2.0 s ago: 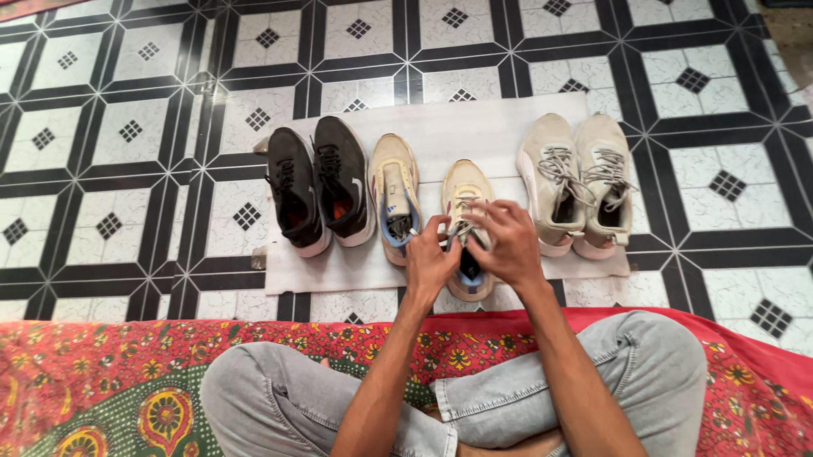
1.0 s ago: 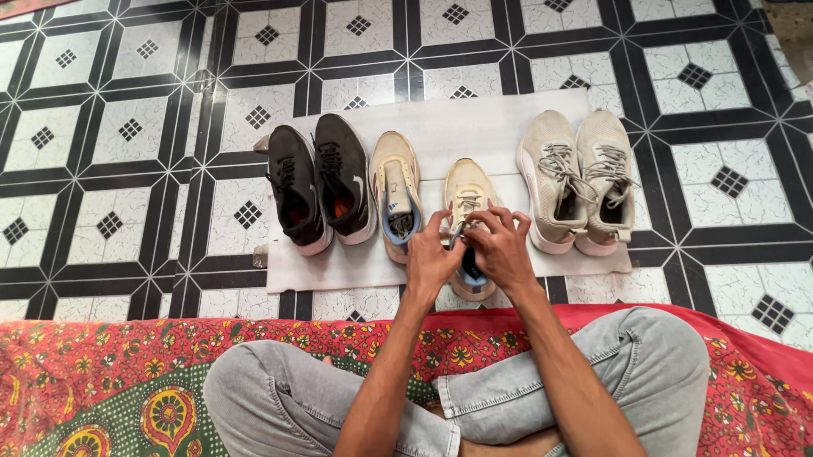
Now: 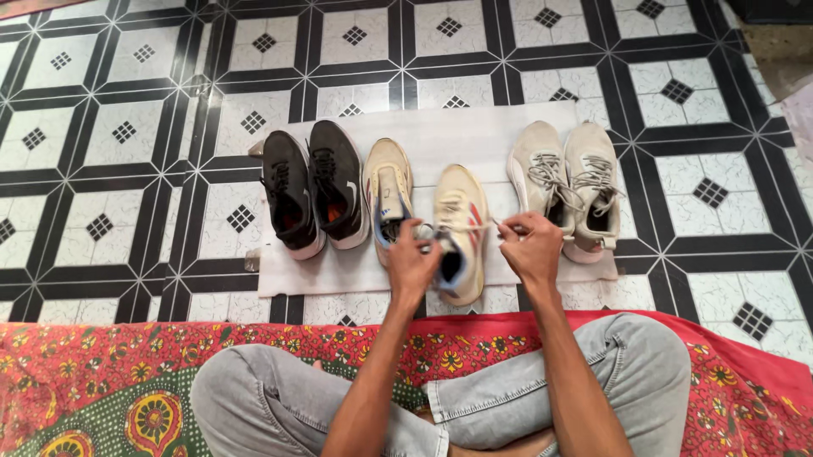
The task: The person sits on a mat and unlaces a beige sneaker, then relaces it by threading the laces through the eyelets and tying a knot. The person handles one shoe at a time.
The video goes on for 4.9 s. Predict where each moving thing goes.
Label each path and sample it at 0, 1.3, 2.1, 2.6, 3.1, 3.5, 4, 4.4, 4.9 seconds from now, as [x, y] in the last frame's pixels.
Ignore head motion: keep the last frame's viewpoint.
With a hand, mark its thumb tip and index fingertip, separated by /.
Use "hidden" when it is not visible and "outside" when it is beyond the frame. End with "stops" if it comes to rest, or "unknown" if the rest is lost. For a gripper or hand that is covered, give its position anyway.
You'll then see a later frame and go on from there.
beige sneaker with red stripes: [459, 234] [474, 226] [474, 226] [474, 226] [475, 233] stops
left hand: [434, 241]/[419, 222] [490, 271]/[492, 258] [495, 258]/[509, 235] [442, 222]/[432, 237] [461, 229]/[457, 230] [461, 226]/[451, 224] [444, 222]/[446, 211] [455, 225]/[450, 222] [455, 226]/[450, 225]
right hand: [506, 228]/[507, 224] [479, 228]/[473, 215] [527, 236]/[513, 192] [578, 183]/[553, 203] [468, 253]/[492, 254] [470, 266]/[485, 247] [473, 255]/[477, 230] [474, 249]/[468, 224] [473, 253]/[467, 212]

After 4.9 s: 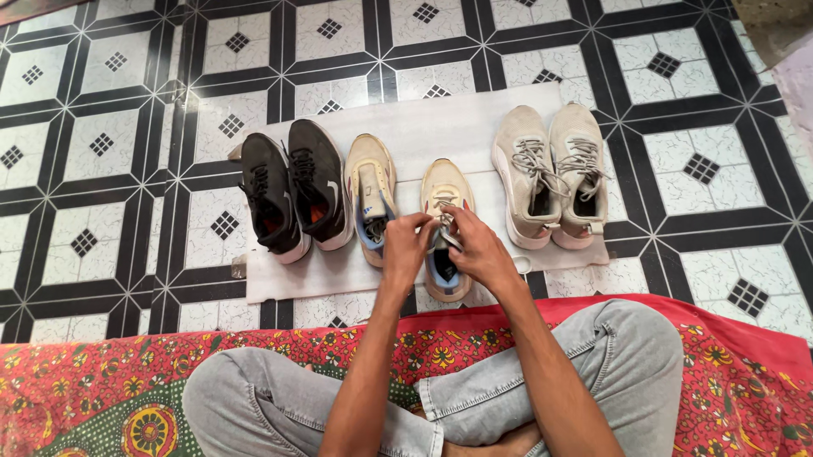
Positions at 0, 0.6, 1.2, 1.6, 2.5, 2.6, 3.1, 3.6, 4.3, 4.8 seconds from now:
white shoelace: [441, 212] [430, 212] [419, 210] [412, 209] [424, 210] [417, 216] [427, 208] [443, 208] [454, 214] [445, 211]
left hand: [434, 222]/[430, 221] [425, 218]/[421, 219] [426, 223]/[407, 235] [359, 189]/[358, 199] [413, 211]/[414, 216] [384, 199]/[387, 202] [427, 215]/[414, 205] [439, 241]/[423, 233] [430, 240]/[421, 223] [437, 227]/[424, 228]
right hand: [452, 249]/[444, 207] [454, 248]/[449, 209] [456, 253]/[451, 216] [456, 249]/[457, 213] [450, 248]/[454, 216] [451, 247]/[455, 216] [453, 239]/[457, 217] [451, 234]/[455, 209] [548, 182]/[540, 184] [511, 197]/[506, 174]

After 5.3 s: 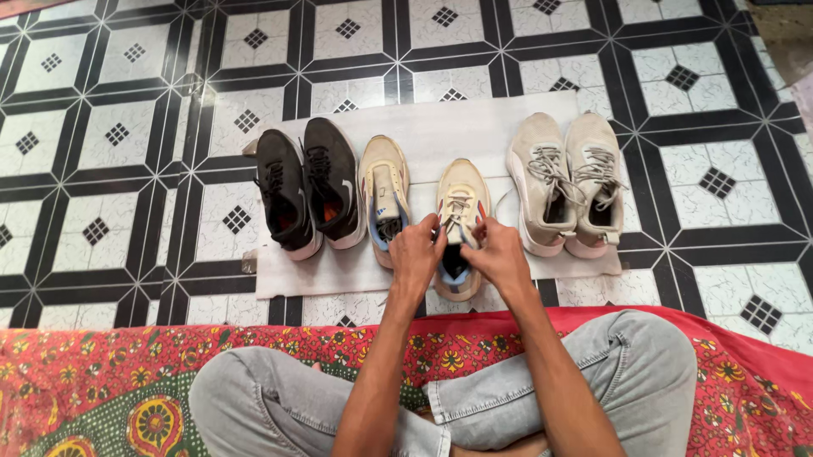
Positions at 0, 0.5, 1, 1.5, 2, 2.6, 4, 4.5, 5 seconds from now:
left hand: [444, 228]/[437, 226] [445, 231]/[452, 218] [464, 230]/[463, 228] [462, 231]/[463, 230] [459, 236]/[462, 224] [454, 256]/[449, 246] [449, 238]/[460, 227] [464, 239]/[462, 232] [459, 277]/[460, 267]
right hand: [466, 246]/[478, 232] [475, 235]/[480, 236] stops

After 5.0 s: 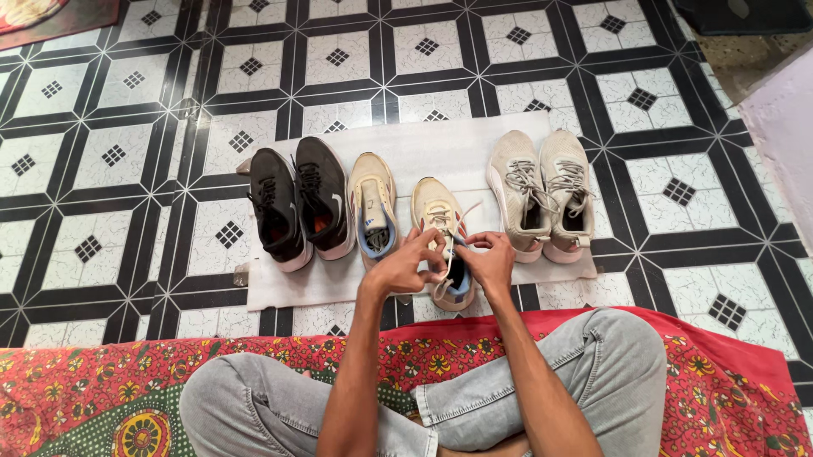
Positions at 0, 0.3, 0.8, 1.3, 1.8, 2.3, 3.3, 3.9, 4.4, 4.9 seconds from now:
white shoelace: [442, 231] [443, 229] [442, 223] [432, 224] [435, 207] [449, 216] stops
left hand: [438, 284]/[440, 275] [422, 286]/[429, 281] [449, 242]/[448, 236] [421, 232]/[419, 233] [445, 237]/[439, 227] [445, 256]/[446, 252] [433, 240]/[428, 231] [448, 242]/[440, 244] [443, 244]/[434, 250] [443, 243]/[433, 253]
right hand: [458, 249]/[468, 242] [454, 245]/[465, 237] [453, 246]/[457, 227] [460, 238]/[499, 217] [457, 235]/[477, 220] [471, 230]/[488, 222] [450, 235]/[448, 223] [452, 215]/[452, 213] [477, 198]/[470, 200] [460, 208]/[459, 203]

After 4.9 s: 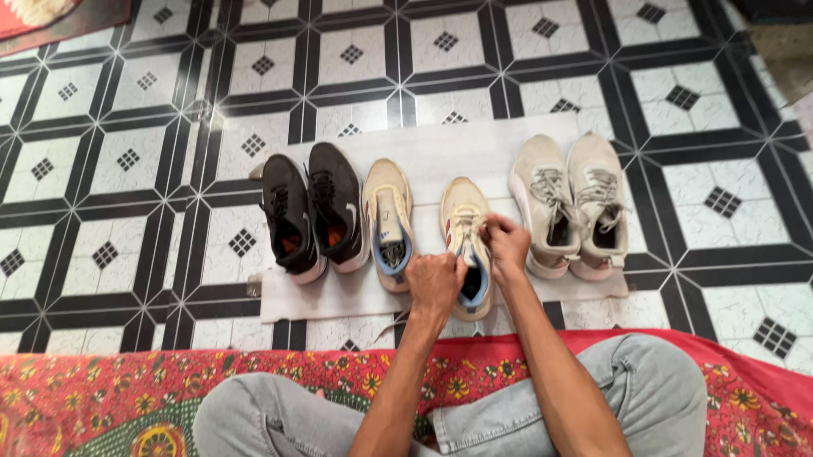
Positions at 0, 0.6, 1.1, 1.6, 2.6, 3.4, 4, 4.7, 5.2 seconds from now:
beige sneaker with red stripes: [466, 248] [462, 243] [471, 232] [444, 248] [429, 231] [445, 231] [403, 228] [421, 236] [413, 237]
white shoelace: [467, 226] [467, 226] [477, 224] [449, 248] [476, 265] [531, 292] [418, 227] stops
left hand: [462, 257]/[452, 268] [455, 239]/[442, 233] [478, 251]/[450, 224] [414, 249]/[446, 225] [416, 242]/[419, 224] [435, 238]/[416, 217] [378, 245]/[422, 213] [398, 240]/[437, 224] [387, 248]/[424, 227]
right hand: [481, 220]/[479, 214] [481, 215]/[475, 211] [494, 217]/[490, 211] [479, 230]/[478, 228] [513, 256]/[502, 275] [738, 341]/[638, 309] [553, 261]/[548, 234] [447, 283]/[464, 264] [470, 244]/[496, 239]

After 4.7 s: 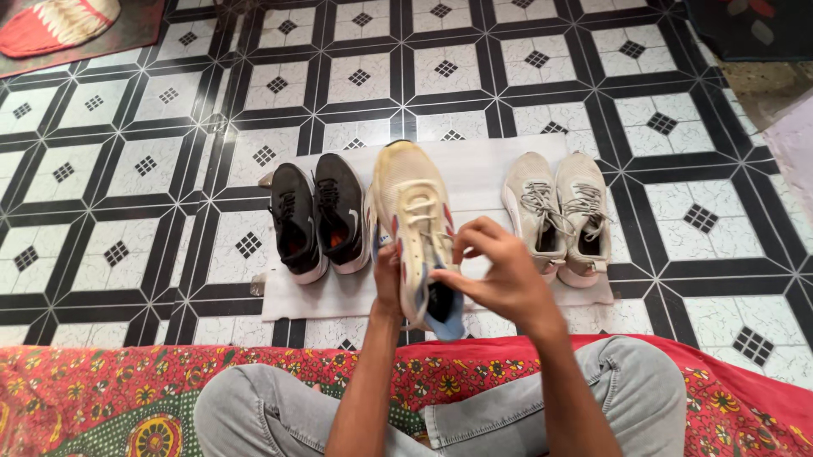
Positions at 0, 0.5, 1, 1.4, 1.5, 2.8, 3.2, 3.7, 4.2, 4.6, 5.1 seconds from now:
beige sneaker with red stripes: [418, 235] [410, 235] [433, 237] [446, 236] [447, 235] [445, 236] [448, 237] [435, 239] [426, 239] [420, 236] [429, 230]
white shoelace: [422, 221] [422, 221] [449, 221] [467, 223] [470, 220] [475, 235] [473, 236] [448, 226] [448, 226] [439, 220] [452, 216]
left hand: [395, 237]/[433, 225] [384, 246]/[421, 228] [414, 246]/[441, 234] [431, 248]/[447, 243] [440, 244]/[448, 243] [443, 256]/[417, 212] [440, 256]/[439, 243] [414, 248]/[440, 237] [407, 253]/[434, 228] [405, 249]/[427, 225] [427, 249]/[430, 236]
right hand: [441, 275]/[457, 258] [463, 242]/[488, 238] [455, 238]/[452, 223] [462, 228]/[469, 217] [468, 228]/[475, 218] [479, 229]/[482, 240] [475, 241]/[478, 231] [458, 248]/[475, 221] [473, 254]/[473, 244] [461, 247]/[452, 228] [468, 245]/[464, 226]

